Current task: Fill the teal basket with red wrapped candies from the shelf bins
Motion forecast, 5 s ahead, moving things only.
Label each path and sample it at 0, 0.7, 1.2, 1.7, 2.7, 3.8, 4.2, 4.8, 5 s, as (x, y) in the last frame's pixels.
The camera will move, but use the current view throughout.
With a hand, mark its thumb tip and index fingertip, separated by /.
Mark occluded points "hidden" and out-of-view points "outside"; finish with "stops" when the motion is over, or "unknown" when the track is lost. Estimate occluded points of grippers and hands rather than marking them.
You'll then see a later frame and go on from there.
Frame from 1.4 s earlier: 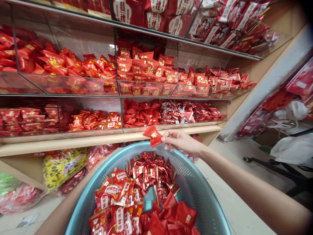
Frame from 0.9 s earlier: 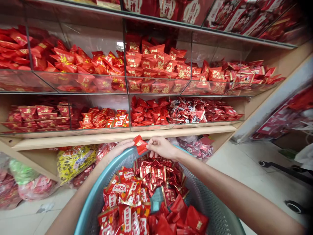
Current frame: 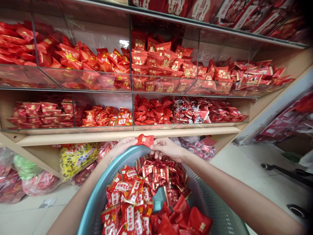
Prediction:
teal plastic basket: (160, 201) (160, 222) (158, 223) (158, 208) (158, 192) (159, 195) stops
red wrapped candy: (145, 140) (152, 151) hidden hidden hidden hidden hidden hidden hidden
red wrapped candy: hidden hidden hidden hidden hidden (143, 142) (142, 139) (138, 146) (139, 149)
left hand: (139, 142)/(141, 144) (134, 137)/(138, 144) (133, 136)/(139, 142) (133, 136)/(139, 142) (134, 137)/(139, 142) (139, 149)/(142, 148) (138, 148)/(141, 146) (137, 141)/(139, 147) (139, 144)/(139, 145)
right hand: (149, 148)/(153, 151) (166, 152)/(164, 154) outside outside (171, 116)/(169, 117) (156, 143)/(151, 140) (146, 139)/(144, 140) (143, 150)/(140, 143) (148, 151)/(145, 142)

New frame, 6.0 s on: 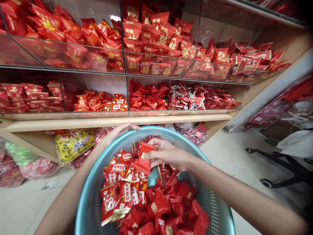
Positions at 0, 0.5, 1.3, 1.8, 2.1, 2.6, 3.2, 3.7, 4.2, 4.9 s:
teal plastic basket: (155, 193) (155, 197) (153, 194) (155, 193) (155, 193) (155, 191) (154, 176) (151, 169) (151, 167) (152, 162)
red wrapped candy: (144, 158) (136, 229) hidden hidden hidden hidden hidden hidden hidden hidden
right hand: (145, 158)/(146, 150) outside/(130, 208) (142, 208)/(146, 202) (170, 184)/(180, 189) (173, 198)/(180, 201) (168, 190)/(184, 195) (153, 108)/(150, 107) (150, 108)/(149, 108) (150, 107)/(149, 106) (148, 105)/(148, 107)

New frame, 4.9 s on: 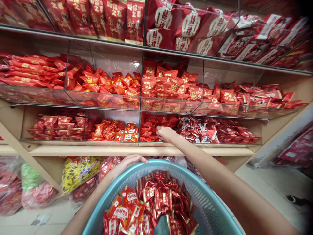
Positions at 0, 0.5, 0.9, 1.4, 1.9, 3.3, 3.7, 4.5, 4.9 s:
teal plastic basket: (162, 211) (162, 214) (162, 225) (162, 230) (161, 231) outside outside outside (162, 234)
red wrapped candy: hidden hidden (151, 157) (151, 164) (154, 164) outside outside outside outside
left hand: (139, 158)/(146, 162) (140, 157)/(146, 162) (138, 155)/(146, 161) (143, 164)/(142, 166) (145, 165)/(142, 169) (145, 163)/(149, 167) stops
right hand: (159, 135)/(159, 137) (162, 131)/(163, 132) (163, 162)/(164, 165) (155, 177)/(153, 174) (160, 173)/(164, 175) outside outside outside (167, 136)/(167, 134)

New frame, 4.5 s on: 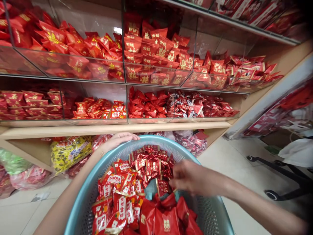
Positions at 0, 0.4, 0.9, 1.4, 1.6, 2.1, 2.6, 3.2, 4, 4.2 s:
teal plastic basket: (149, 198) (150, 189) (147, 183) (149, 184) (149, 187) (148, 189) (148, 189) (151, 198) (152, 202) (152, 202)
red wrapped candy: hidden hidden hidden (148, 116) (142, 140) (135, 150) (136, 148) (129, 145) (125, 156) (141, 178)
left hand: (133, 138)/(138, 140) (132, 138)/(137, 140) (133, 138)/(137, 139) (132, 137)/(138, 138) (131, 136)/(137, 135) (132, 141)/(133, 143) (132, 140)/(132, 143) (132, 137)/(133, 140) (132, 138)/(135, 139) (132, 137)/(138, 137)
right hand: (174, 185)/(184, 189) (156, 112)/(155, 110) (151, 113)/(151, 110) (156, 116)/(159, 118) (149, 138)/(153, 138) (144, 145)/(145, 146) (144, 145)/(148, 147) (140, 135)/(139, 138) (130, 155)/(127, 153) (140, 165)/(142, 169)

